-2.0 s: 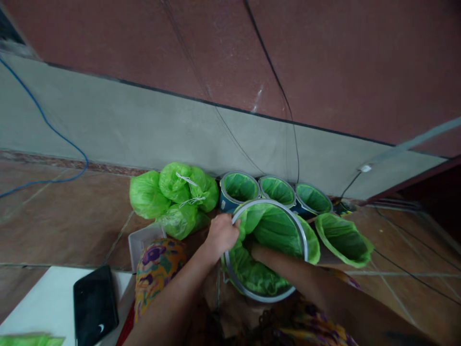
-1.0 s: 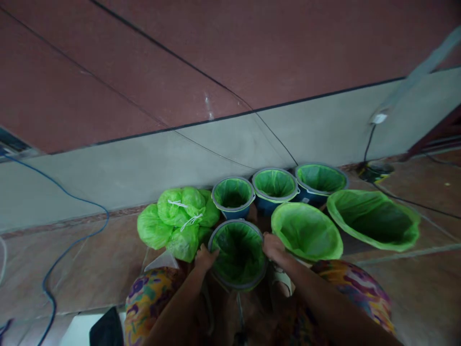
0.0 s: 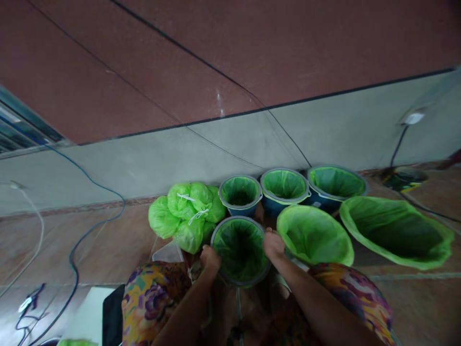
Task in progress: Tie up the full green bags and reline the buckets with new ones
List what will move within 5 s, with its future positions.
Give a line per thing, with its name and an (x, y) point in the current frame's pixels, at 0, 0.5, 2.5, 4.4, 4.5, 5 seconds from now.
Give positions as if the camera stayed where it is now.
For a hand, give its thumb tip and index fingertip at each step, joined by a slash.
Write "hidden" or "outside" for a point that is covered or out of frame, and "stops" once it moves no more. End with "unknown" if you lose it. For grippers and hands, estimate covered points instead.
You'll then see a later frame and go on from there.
bucket lined with green bag: (240, 250) (240, 249) (232, 253) stops
grey plastic bucket ring: (240, 251) (240, 250) (285, 207) stops
left hand: (214, 256)/(211, 251) (213, 255)/(212, 254) (213, 254)/(203, 247) (240, 291)/(241, 292) (245, 294)/(240, 288) (256, 284)/(256, 276)
right hand: (271, 237)/(268, 235) (265, 239)/(267, 236) (257, 244)/(261, 251) (259, 252)/(260, 247) (258, 252)/(261, 247) (257, 242)/(262, 244)

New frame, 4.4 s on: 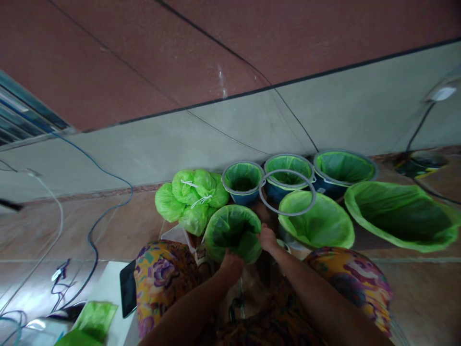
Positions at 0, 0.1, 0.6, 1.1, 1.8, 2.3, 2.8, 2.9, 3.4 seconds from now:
left hand: (240, 268)/(242, 269) (245, 270)/(241, 266) (256, 262)/(256, 256) (232, 259)/(237, 255) (249, 259)/(251, 254) (240, 264)/(241, 262) (256, 265)/(256, 247) (259, 266)/(259, 249) (253, 265)/(254, 263)
right hand: (260, 235)/(261, 230) (259, 234)/(262, 230) (258, 226)/(263, 227) (264, 219)/(265, 227) (259, 227)/(262, 227) (258, 220)/(266, 224) (265, 233)/(266, 233) stops

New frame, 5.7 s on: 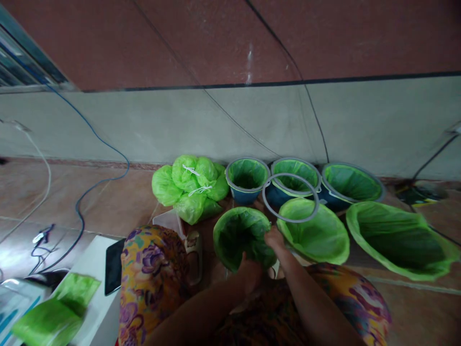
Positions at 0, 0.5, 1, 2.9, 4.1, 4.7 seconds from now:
bucket lined with green bag: (243, 239) (237, 225) (237, 226) hidden (236, 225) (236, 224)
grey plastic bucket ring: (291, 198) (291, 198) (291, 198) hidden (237, 224) (237, 224)
left hand: (262, 275)/(262, 270) (233, 253)/(234, 251) (241, 266)/(245, 248) unknown

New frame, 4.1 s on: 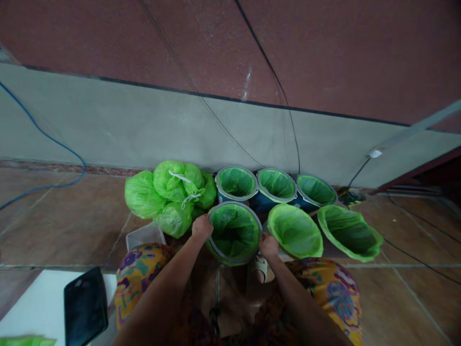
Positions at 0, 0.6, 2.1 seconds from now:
left hand: (210, 223)/(210, 218) (206, 225)/(208, 221) (209, 237)/(208, 234)
right hand: (262, 236)/(262, 237) (260, 235)/(259, 236) (255, 226)/(255, 224)

